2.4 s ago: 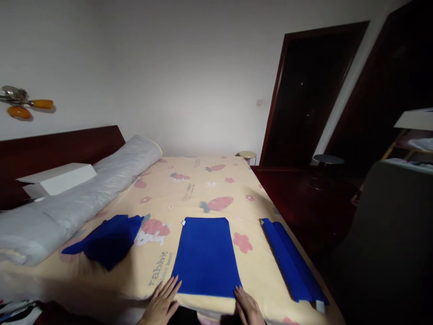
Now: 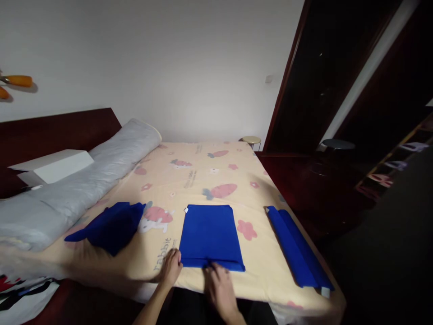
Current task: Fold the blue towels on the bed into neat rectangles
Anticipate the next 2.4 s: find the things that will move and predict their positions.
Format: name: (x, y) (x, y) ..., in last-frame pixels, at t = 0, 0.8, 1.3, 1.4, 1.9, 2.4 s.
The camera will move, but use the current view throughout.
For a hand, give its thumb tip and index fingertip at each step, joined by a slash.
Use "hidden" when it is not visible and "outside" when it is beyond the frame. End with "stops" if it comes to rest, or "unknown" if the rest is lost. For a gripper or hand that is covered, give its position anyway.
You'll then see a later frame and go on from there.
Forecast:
left hand: (174, 263)/(180, 262) (187, 271)/(188, 254) (183, 274)/(187, 259) (180, 271)/(184, 262) (177, 259)/(179, 260) (187, 259)/(186, 256)
right hand: (216, 278)/(210, 266) (229, 276)/(233, 258) (236, 279)/(233, 265) (240, 278)/(235, 271) (242, 262)/(241, 263) (243, 267)/(242, 265)

